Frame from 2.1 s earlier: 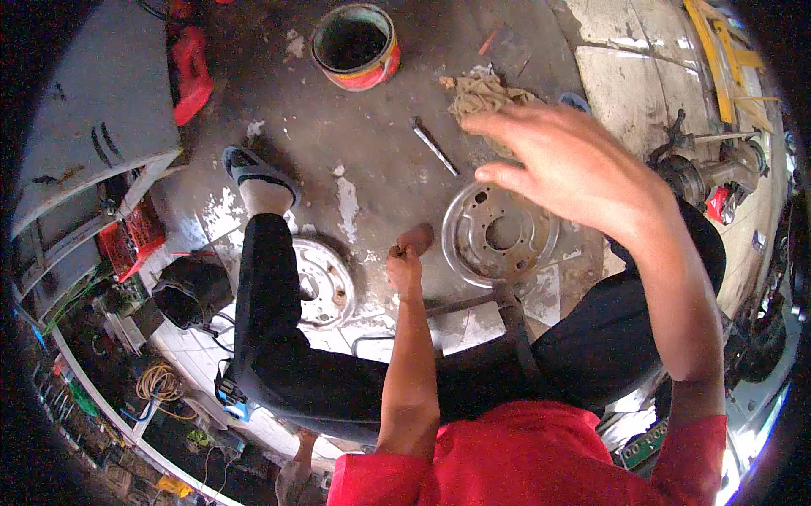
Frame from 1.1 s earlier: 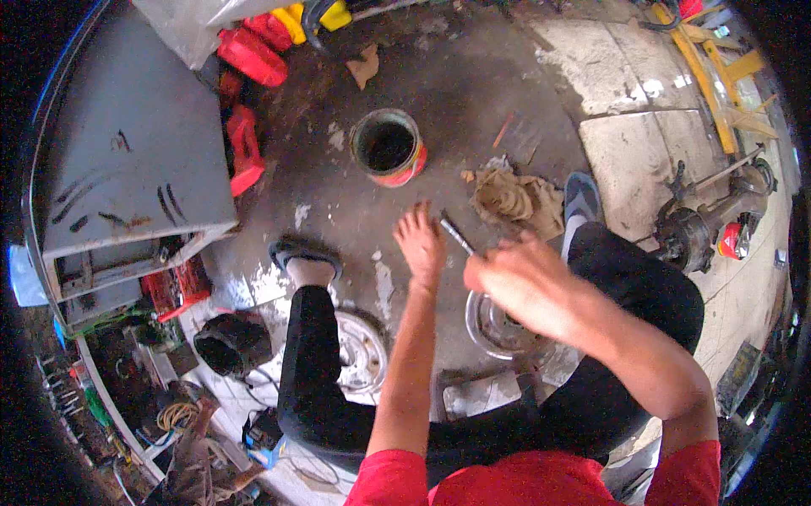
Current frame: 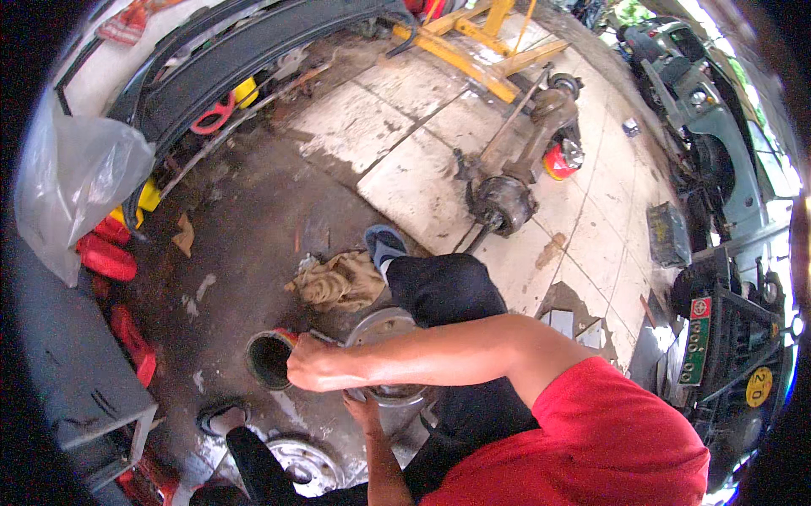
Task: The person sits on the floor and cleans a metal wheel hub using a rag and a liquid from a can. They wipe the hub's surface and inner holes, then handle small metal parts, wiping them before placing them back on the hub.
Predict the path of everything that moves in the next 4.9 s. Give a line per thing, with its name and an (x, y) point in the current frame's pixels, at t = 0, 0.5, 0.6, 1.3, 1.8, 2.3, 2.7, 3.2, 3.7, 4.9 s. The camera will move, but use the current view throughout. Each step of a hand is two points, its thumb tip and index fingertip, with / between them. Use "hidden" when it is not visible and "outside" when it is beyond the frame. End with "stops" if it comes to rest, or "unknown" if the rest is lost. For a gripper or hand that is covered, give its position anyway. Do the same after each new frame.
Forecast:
round metal hub plate: (388, 344) (388, 344) (388, 344) (383, 369) (293, 411) (258, 375) (274, 359) (266, 370) (272, 377) (272, 377)
reddish sandpaper sheet: hidden hidden hidden (297, 364) (243, 285) (245, 309) (251, 331) (269, 346) (302, 372) (297, 351)
left hand: (360, 386)/(339, 387) (370, 382)/(355, 380) (361, 385)/(346, 383) (386, 375)/(387, 379) (301, 419)/(306, 423) (253, 409)/(258, 401) (268, 400)/(276, 389) (265, 397)/(253, 403) (238, 446)/(215, 419) (224, 407)/(213, 395)
right hand: (311, 380)/(311, 374) (323, 388)/(325, 382) (318, 392)/(318, 385) (307, 359)/(303, 355) (244, 283)/(244, 259) (247, 308)/(248, 288) (256, 333)/(255, 316) (286, 336)/(283, 319) (316, 373)/(300, 371) (311, 371)/(295, 346)

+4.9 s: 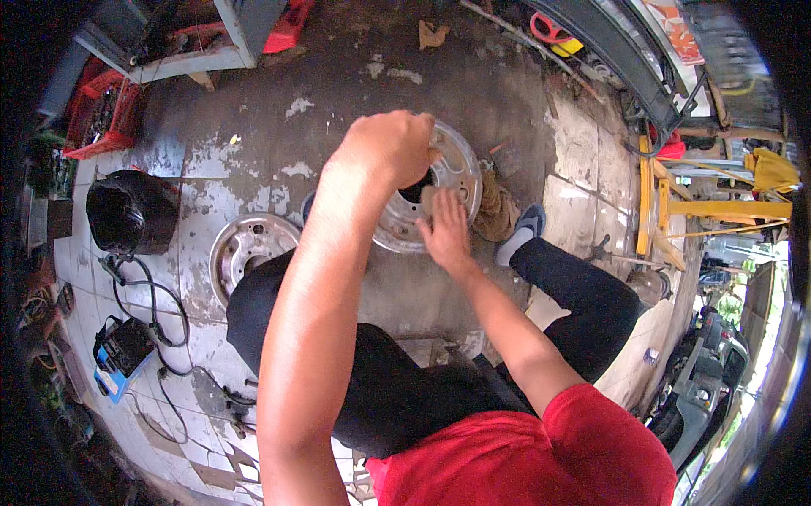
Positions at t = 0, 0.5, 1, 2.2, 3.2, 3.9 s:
reddish sandpaper sheet: (433, 200) (440, 200) (436, 202) (464, 195) (459, 203) (452, 189)
right hand: (421, 223)/(436, 195) (428, 225)/(444, 195) (428, 222)/(448, 194) (446, 212)/(468, 184) (445, 217)/(466, 188) (447, 208)/(471, 181)

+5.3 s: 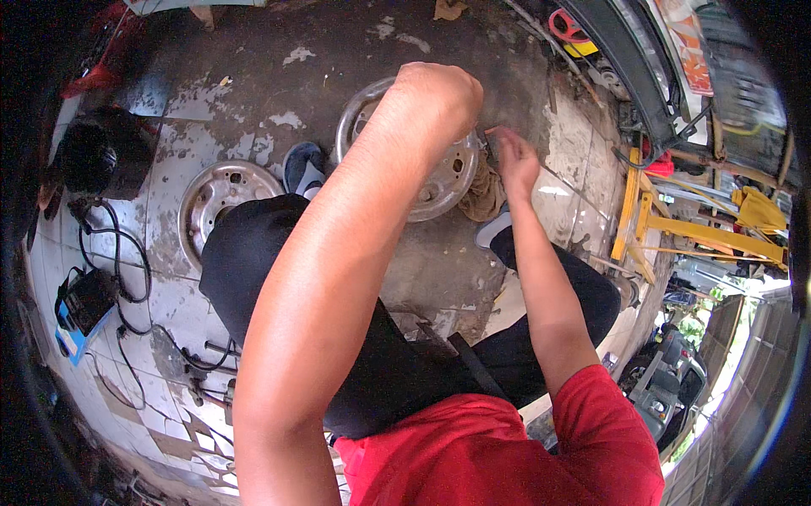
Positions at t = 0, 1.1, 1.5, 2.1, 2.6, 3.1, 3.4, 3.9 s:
reddish sandpaper sheet: (492, 143) (466, 169) (467, 168) (469, 166) (468, 166) (468, 166) (472, 160) (466, 168)
left hand: (470, 122)/(453, 105) (463, 122)/(448, 104) (457, 124)/(443, 105) (460, 123)/(446, 105) (458, 129)/(445, 112) (459, 132)/(445, 114) (464, 133)/(453, 115) (455, 133)/(445, 112)
right hand: (500, 139)/(508, 129) (446, 177)/(467, 157) unknown

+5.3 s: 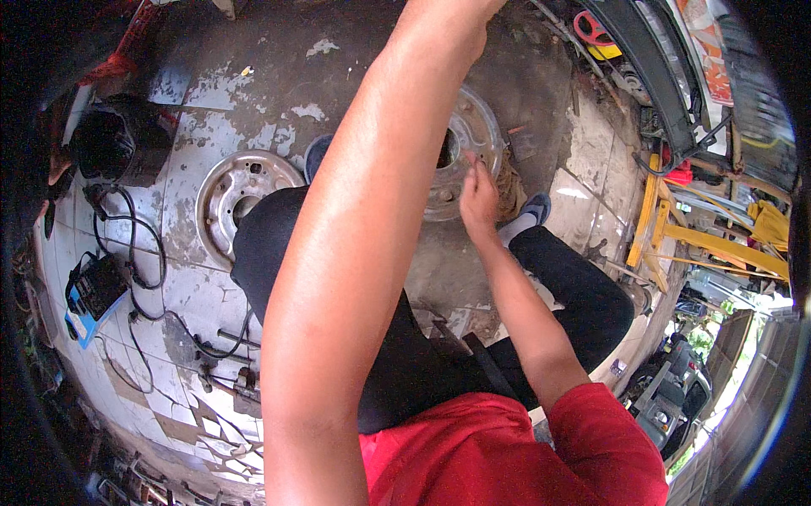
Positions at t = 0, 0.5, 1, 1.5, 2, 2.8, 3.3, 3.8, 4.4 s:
reddish sandpaper sheet: hidden hidden hidden hidden hidden hidden (523, 158) (547, 182) (556, 164)
left hand: outside outside outside (516, 24)/(499, 21) (517, 29)/(489, 26) (527, 35)/(500, 33) (527, 149)/(503, 119) (559, 151)/(540, 152) (554, 151)/(538, 110)
right hand: (463, 174)/(464, 155) (407, 170)/(407, 139) (402, 165)/(396, 141) (396, 171)/(387, 147) (402, 173)/(387, 152) (432, 155)/(430, 145) (555, 156)/(542, 134) (569, 215)/(560, 184) (563, 198)/(567, 170)

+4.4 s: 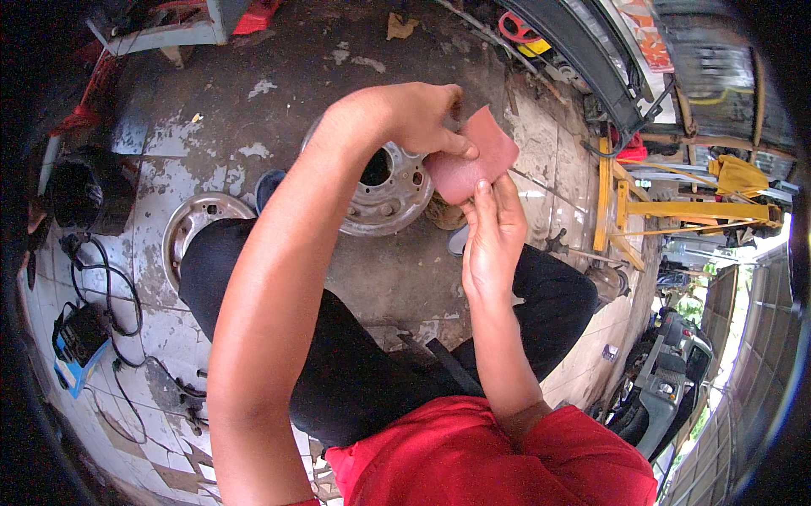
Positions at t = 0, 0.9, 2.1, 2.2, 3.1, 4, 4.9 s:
reddish sandpaper sheet: (471, 156) (449, 156) hidden hidden hidden hidden hidden
left hand: (466, 143)/(449, 110) (451, 123)/(453, 115) (435, 53)/(428, 51) (438, 62)/(432, 59) (429, 78)/(425, 72) (409, 81)/(393, 65) outside
right hand: (481, 185)/(484, 159) (433, 188)/(451, 134) (336, 189)/(333, 170) (339, 186)/(338, 168) (339, 185)/(338, 164) (344, 182)/(341, 166) (351, 183)/(347, 161)

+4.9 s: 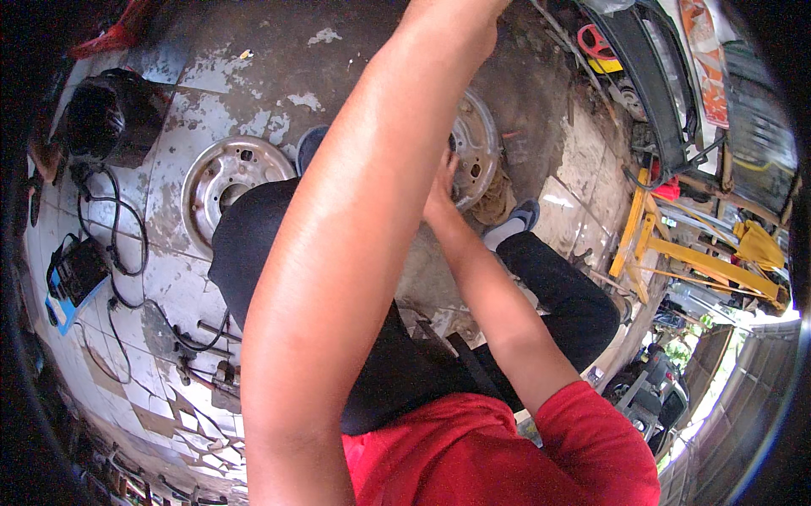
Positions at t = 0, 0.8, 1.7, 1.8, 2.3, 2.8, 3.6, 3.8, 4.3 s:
right hand: (406, 156)/(406, 133) (407, 149)/(408, 124) (399, 160)/(390, 136) (401, 159)/(395, 135) stops

